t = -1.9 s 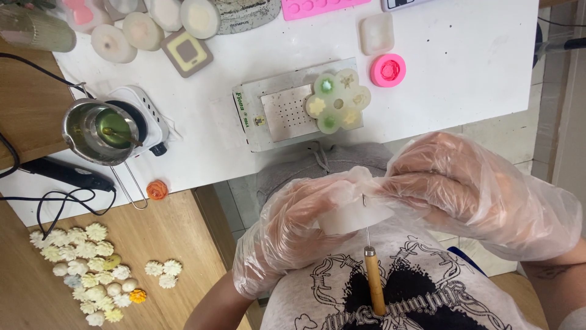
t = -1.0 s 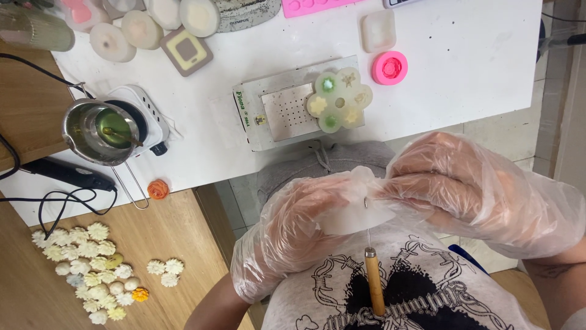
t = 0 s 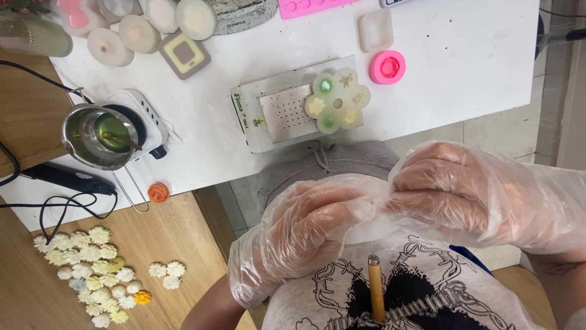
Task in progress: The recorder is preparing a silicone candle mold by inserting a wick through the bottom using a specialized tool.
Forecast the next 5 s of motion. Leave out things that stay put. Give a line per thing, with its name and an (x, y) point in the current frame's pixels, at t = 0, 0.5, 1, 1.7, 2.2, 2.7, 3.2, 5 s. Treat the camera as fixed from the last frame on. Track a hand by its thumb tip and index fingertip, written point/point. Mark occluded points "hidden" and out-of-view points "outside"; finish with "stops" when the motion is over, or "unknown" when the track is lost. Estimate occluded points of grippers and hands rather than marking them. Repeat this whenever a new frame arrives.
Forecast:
translucent white silicone candle mold: (368, 223) (369, 226) (364, 224) (340, 187) (360, 194) (384, 211) (399, 207) (483, 198)
wooden-handled wick needle: (374, 264) (374, 264) (368, 259) (344, 216) (365, 232) (411, 245) (433, 250) (486, 226)
pale pink candle wick: (348, 234) (353, 243) hidden hidden hidden hidden hidden (460, 290)
left hand: (345, 231)/(356, 208) (358, 255)/(352, 223) (348, 247)/(351, 221) (347, 210)/(324, 184) (358, 217)/(328, 193) (365, 231)/(357, 219) (381, 232)/(367, 214) (407, 209)/(421, 207)
right hand: (408, 221)/(391, 197) (405, 230)/(383, 207) (401, 240)/(394, 219) (376, 216)/(347, 238) (373, 248)/(357, 259) (428, 275)/(427, 253) (431, 268)/(402, 234) (438, 261)/(487, 251)

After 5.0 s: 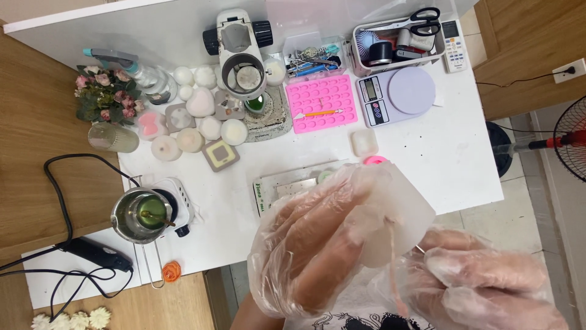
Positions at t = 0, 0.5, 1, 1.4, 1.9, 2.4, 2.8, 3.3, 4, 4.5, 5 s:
translucent white silicone candle mold: (396, 215) (421, 224) (426, 235) (376, 210) (353, 192) (344, 187) (364, 207) (373, 218) (374, 217) (373, 215) (378, 215)
wooden-handled wick needle: (434, 261) (435, 264) (437, 266) (438, 268) (455, 260) (470, 244) (463, 270) (469, 269) (469, 267) (475, 268) (480, 293)
pale pink candle wick: (394, 270) (395, 278) (400, 282) (379, 249) (351, 213) (346, 204) (378, 231) (367, 252) (370, 248) (366, 247) (373, 224)
left hand: (364, 231)/(362, 217) (409, 249)/(386, 217) (391, 242)/(370, 214) (387, 229)/(357, 197) (367, 201)/(302, 156) (355, 197)/(296, 157) (373, 229)/(325, 176) (380, 239)/(341, 189) (376, 242)/(338, 195) (386, 244)/(344, 187) (401, 237)/(344, 190)

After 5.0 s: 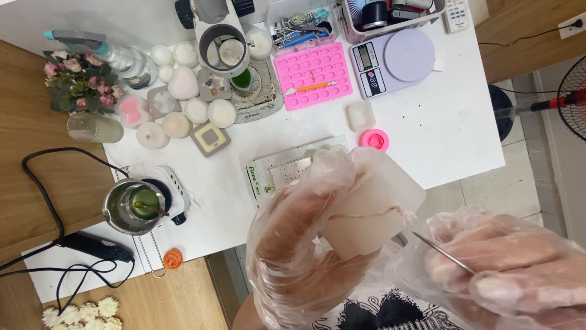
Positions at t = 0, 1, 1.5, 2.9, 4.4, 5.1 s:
translucent white silicone candle mold: (372, 204) (340, 179) (260, 169) (384, 210) (462, 199) (457, 169)
wooden-handled wick needle: (481, 278) (508, 162) (494, 101) (431, 121) (495, 308) (509, 236)
left hand: (398, 226)/(331, 181) (357, 205)/(292, 178) (303, 179)/(246, 160) (399, 224)/(339, 149) (437, 223)/(471, 219) (430, 200)/(457, 173)
right hand: (459, 233)/(453, 265) (575, 89)/(571, 82) (466, 104)/(459, 104) (405, 175)/(388, 166) (438, 281)/(441, 249) (467, 204)/(480, 176)

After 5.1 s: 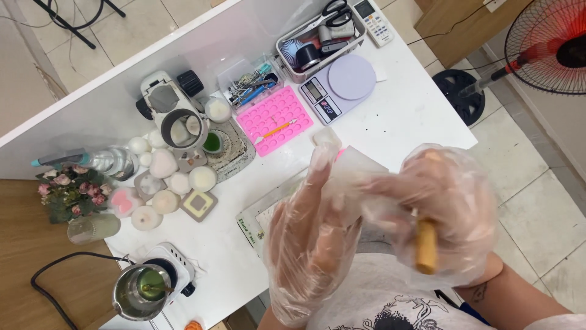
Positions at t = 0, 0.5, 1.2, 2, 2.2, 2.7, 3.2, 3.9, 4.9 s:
translucent white silicone candle mold: (359, 179) (373, 216) (386, 208) (392, 217) (387, 218) (381, 205) (372, 194) (379, 199) (380, 211)
wooden-handled wick needle: (426, 225) (556, 256) (508, 253) (501, 251) (497, 250) (473, 184) (468, 239) (444, 258) (469, 250)
pale pink candle wick: hidden (357, 225) (382, 217) (389, 230) (382, 229) (387, 201) (370, 189) (371, 200) hidden
left hand: (359, 208)/(340, 188) (377, 238)/(332, 220) (375, 225)/(354, 213) (383, 234)/(370, 218) (392, 247)/(367, 215) (384, 227)/(372, 191) (381, 214)/(352, 181) (387, 231)/(356, 193) (392, 234)/(368, 215)
right hand: (390, 203)/(384, 178) (448, 244)/(443, 228) (464, 267)/(497, 261) (458, 289)/(493, 281) (470, 289)/(491, 265) (469, 163)/(458, 211) (529, 260)/(534, 266) (404, 290)/(406, 252) (433, 291)/(433, 277)

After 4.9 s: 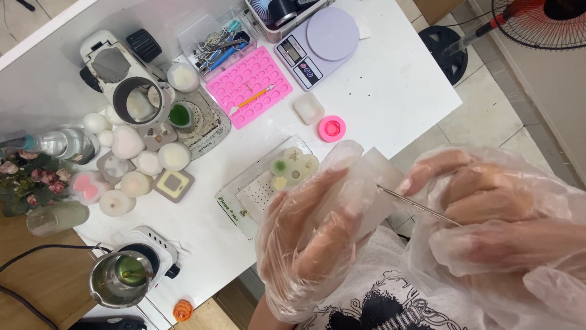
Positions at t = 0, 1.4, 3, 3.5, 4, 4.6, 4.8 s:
translucent white silicone candle mold: (370, 191) (359, 224) (392, 205) (431, 196) (544, 172) (536, 198) (529, 187)
wooden-handled wick needle: (467, 228) (455, 275) (539, 199) outside (559, 222) (553, 245) outside
pale pink candle wick: hidden (374, 239) (436, 206) (478, 212) outside outside outside
left hand: (383, 214)/(356, 199) (394, 252)/(379, 231) (349, 213)/(337, 208) unknown
right hand: (426, 273)/(427, 258) (438, 270)/(432, 249) outside/(540, 212) outside (518, 162)/(494, 162) (538, 139)/(507, 138) outside/(558, 159)

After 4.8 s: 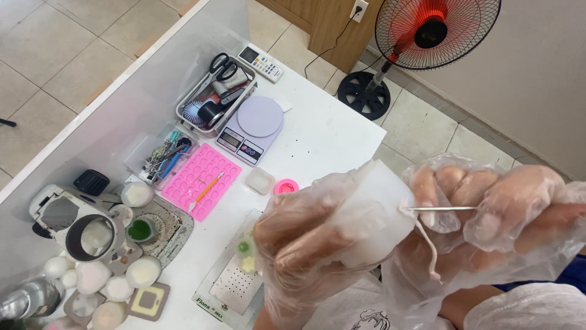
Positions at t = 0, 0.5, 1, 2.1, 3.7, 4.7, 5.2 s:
translucent white silicone candle mold: (374, 214) (348, 210) (256, 232) (244, 269) hidden (171, 298) outside
wooden-handled wick needle: (485, 208) (456, 203) (367, 170) (373, 181) (389, 209) (294, 201) (212, 233)
pale pink candle wick: (429, 243) (400, 239) (302, 221) (261, 261) hidden (219, 305) outside
left hand: (387, 252)/(363, 227) (371, 223)/(310, 186) (284, 242)/(236, 194) (224, 290)/(236, 216) unknown
right hand: (477, 155)/(440, 164) (492, 177)/(432, 186) (409, 161)/(360, 194) (441, 166)/(381, 194) (458, 189)/(405, 215) (346, 179)/(295, 226) (195, 264)/(209, 223)

